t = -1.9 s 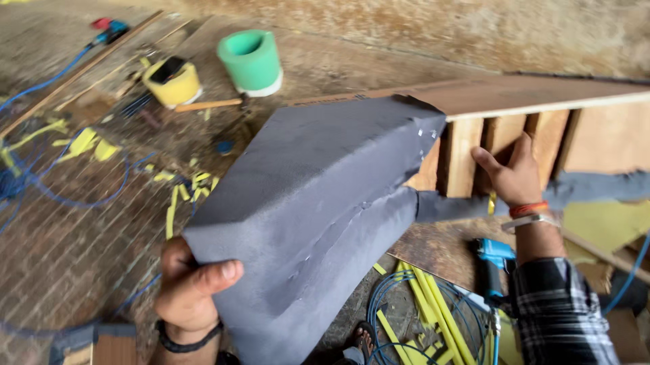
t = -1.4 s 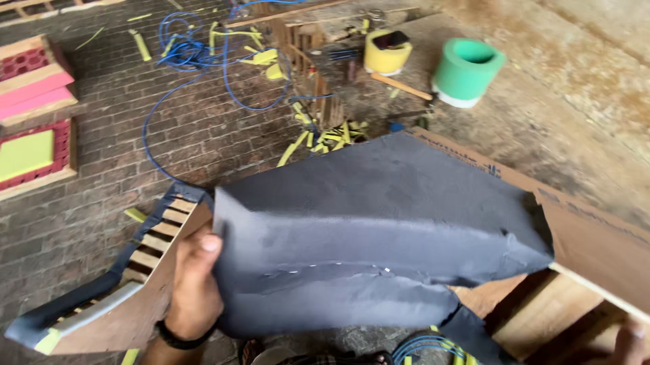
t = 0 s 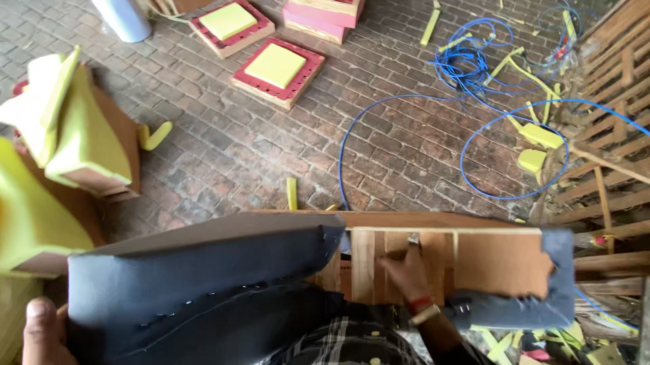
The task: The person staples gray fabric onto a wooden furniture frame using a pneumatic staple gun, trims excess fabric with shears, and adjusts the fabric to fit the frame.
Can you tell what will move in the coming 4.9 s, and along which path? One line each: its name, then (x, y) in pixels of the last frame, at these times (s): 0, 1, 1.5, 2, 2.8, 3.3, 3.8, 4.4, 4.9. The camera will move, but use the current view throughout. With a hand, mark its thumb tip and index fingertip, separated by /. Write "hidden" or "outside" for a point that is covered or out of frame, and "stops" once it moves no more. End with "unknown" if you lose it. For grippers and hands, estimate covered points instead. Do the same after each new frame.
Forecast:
L-shaped wooden frame with gray upholstery: (330, 284) outside outside outside outside outside outside outside outside
left hand: (62, 313)/(60, 300) (276, 50)/(271, 52) outside outside outside outside outside outside outside
right hand: (378, 260)/(399, 249) (423, 53)/(429, 51) outside outside outside outside outside outside outside

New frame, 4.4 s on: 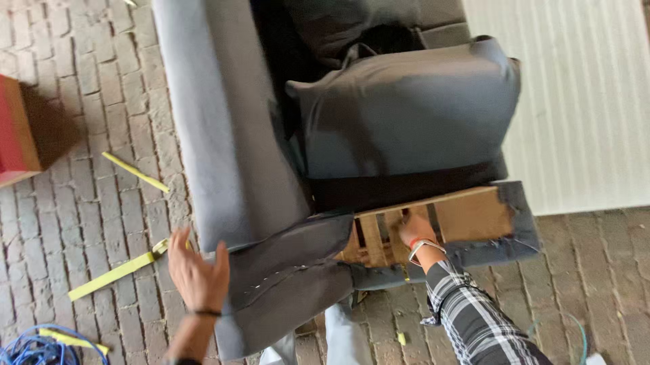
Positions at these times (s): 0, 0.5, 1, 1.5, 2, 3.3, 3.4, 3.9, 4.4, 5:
L-shaped wooden frame with gray upholstery: (361, 253) (355, 238) (355, 238) (355, 238) hidden hidden hidden hidden hidden hidden
gray fabric-covered padded armrest: (404, 114) (405, 112) (408, 105) (429, 111) (393, 244) outside outside outside outside outside
left hand: (224, 242)/(191, 225) (267, 195)/(232, 133) (269, 196)/(234, 136) (267, 198)/(233, 132) (181, 199)/(217, 187) outside outside outside outside outside
right hand: (394, 222)/(406, 217) (380, 158)/(379, 167) (401, 150)/(392, 143) (428, 148)/(424, 143) (432, 327)/(430, 286) outside outside outside outside outside

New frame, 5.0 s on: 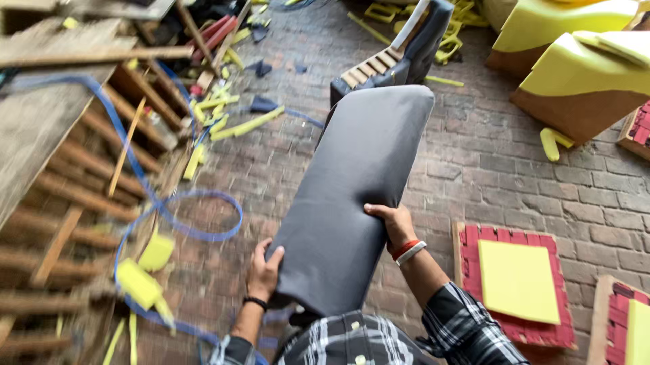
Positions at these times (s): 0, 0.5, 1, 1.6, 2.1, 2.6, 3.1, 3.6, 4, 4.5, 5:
gray fabric-covered padded armrest: (350, 198) (338, 74) outside outside outside outside outside outside outside outside outside
left hand: (282, 245)/(270, 236) (269, 102)/(263, 96) (256, 4)/(249, 2) outside outside outside outside outside outside outside outside
right hand: (368, 206)/(370, 203) (346, 74)/(352, 76) outside outside outside outside outside outside outside outside outside

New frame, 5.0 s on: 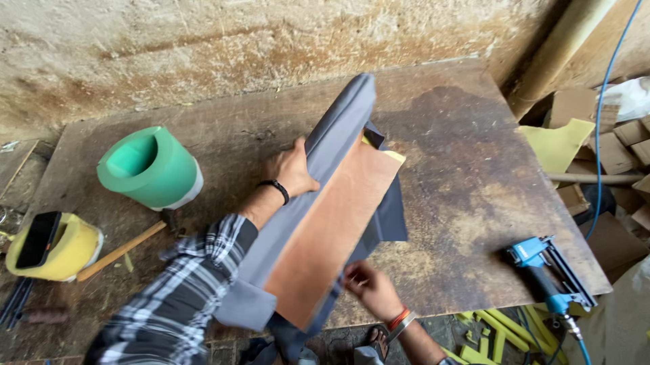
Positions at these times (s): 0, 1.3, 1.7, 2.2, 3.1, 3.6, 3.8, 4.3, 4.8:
gray fabric-covered padded armrest: (310, 208) (327, 242) (339, 237) (337, 235) (360, 256) (365, 254) (365, 257) (360, 255) (348, 248)
left hand: (316, 188)/(300, 145) (280, 322)/(305, 308) (365, 286)/(355, 256) (423, 237)/(408, 211) (420, 183)/(398, 169) (412, 188)/(407, 190) (411, 188)/(403, 189) (411, 187)/(401, 187) (420, 195)/(416, 172)
right hand: (344, 279)/(346, 274) (452, 233)/(443, 222) (443, 239)/(444, 217) (439, 207)/(450, 189) (423, 185)/(426, 178) (423, 184)/(426, 188) (416, 191)/(428, 195) (435, 208)/(440, 218) (425, 211)/(432, 209)

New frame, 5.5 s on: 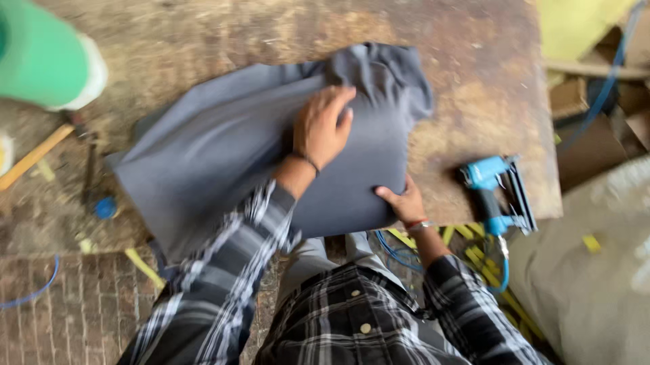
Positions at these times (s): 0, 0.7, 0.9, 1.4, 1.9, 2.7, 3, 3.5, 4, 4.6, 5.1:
gray fabric-covered padded armrest: (284, 157) (258, 86) (271, 114) (291, 141) (311, 135) (315, 143) (308, 144) (307, 146) (306, 137) (280, 116) (256, 129)
blue pneumatic staple gun: (496, 194) (496, 194) (496, 194) (496, 194) (496, 194) (496, 194) (492, 198) (423, 131) (396, 98) (356, 114) (341, 114)
left hand: (349, 121)/(347, 96) (60, 148)/(80, 142) (49, 165)/(87, 167) (162, 186)/(167, 167) (364, 57)/outside (364, 52)/outside (361, 55)/outside (358, 63)/outside (338, 78)/outside (276, 99)/(250, 8) (225, 219)/(197, 145)
right hand: (375, 187)/(389, 170) (421, 4)/outside outside (401, 32)/(385, 55) (407, 40)/(391, 54) (394, 91)/(385, 96) (446, 192)/(509, 190) (405, 135)/(413, 131) (383, 94)/(387, 98) (339, 131)/(342, 96) (313, 123)/(323, 99)

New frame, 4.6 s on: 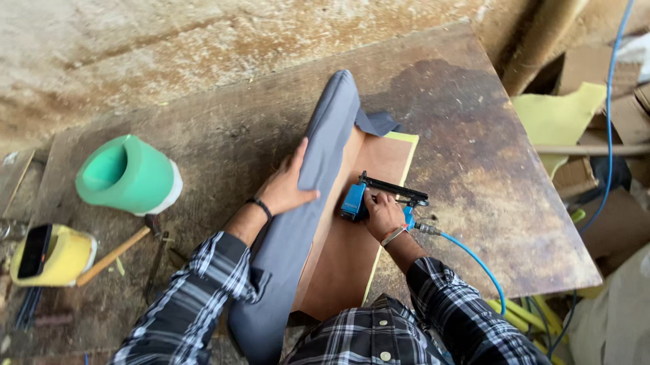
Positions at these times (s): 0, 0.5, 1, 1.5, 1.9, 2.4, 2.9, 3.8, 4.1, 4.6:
gray fabric-covered padded armrest: (320, 208) (304, 218) (293, 228) (310, 228) (302, 241) (307, 230) (295, 244) (294, 252) (298, 246) (302, 249)
blue pneumatic staple gun: (381, 202) (367, 203) (369, 220) stops
left hand: (317, 195)/(299, 137) (278, 296)/(259, 233) (278, 324)/(266, 263) (290, 341)/(251, 294) (236, 283)/(245, 273) (241, 304)/(244, 303) (264, 331)/(263, 326) (258, 333)/(247, 328) (256, 344)/(255, 341) (262, 335)/(270, 336)
right hand: (368, 217)/(367, 189) (346, 211)/(353, 192) (344, 228)/(345, 227) (295, 304)/(294, 291) (278, 328)/(278, 287) (271, 296)/(271, 274) (299, 283)/(297, 270) (287, 288)/(288, 271) (295, 297)/(307, 276) (332, 293)/(318, 279)

